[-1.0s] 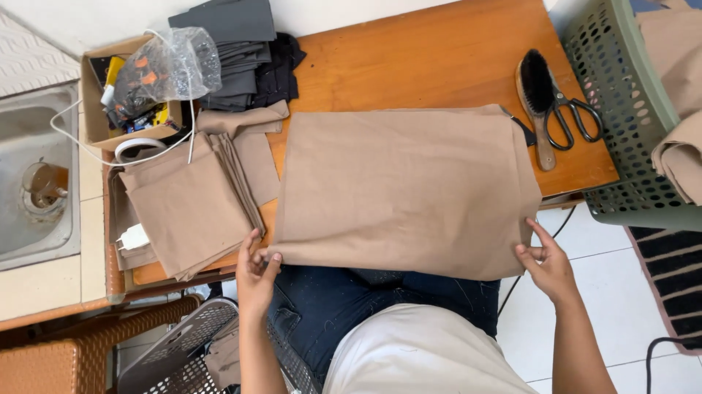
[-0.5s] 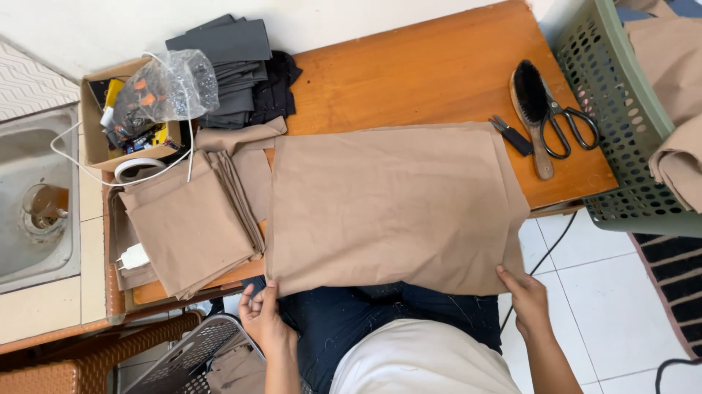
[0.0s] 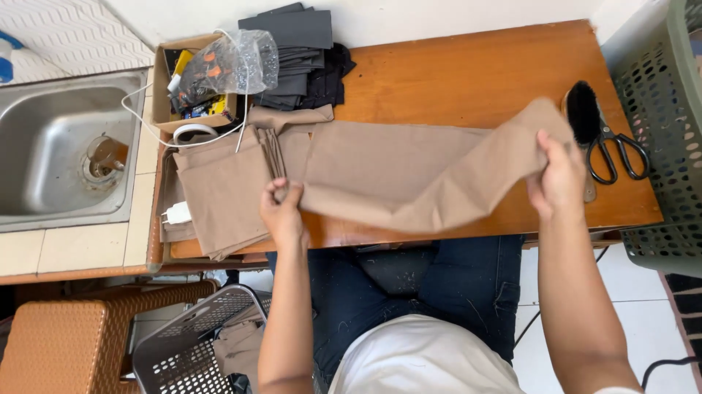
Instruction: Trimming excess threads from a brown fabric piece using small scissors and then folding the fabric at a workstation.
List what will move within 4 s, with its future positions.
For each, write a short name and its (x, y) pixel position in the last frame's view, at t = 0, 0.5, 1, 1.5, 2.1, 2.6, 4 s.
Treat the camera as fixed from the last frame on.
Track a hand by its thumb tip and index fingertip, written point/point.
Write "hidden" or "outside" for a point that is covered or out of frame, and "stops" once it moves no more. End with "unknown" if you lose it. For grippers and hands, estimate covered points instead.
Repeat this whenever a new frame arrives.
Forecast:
large brown fabric piece: (422, 175) (414, 140) (431, 178) (424, 187) (417, 194) (418, 202) (436, 197)
left hand: (298, 184)/(284, 183) (285, 215)/(271, 213) (312, 250)/(294, 244) (321, 256)/(317, 247) (306, 260)/(292, 259) (325, 276)/(324, 264) (311, 220)/(301, 211)
right hand: (540, 134)/(547, 122) (552, 186)/(574, 186) (556, 218)/(601, 201) (490, 220)/(497, 185) (562, 218)/(559, 198) (522, 217)/(535, 198) (509, 197)/(511, 171)

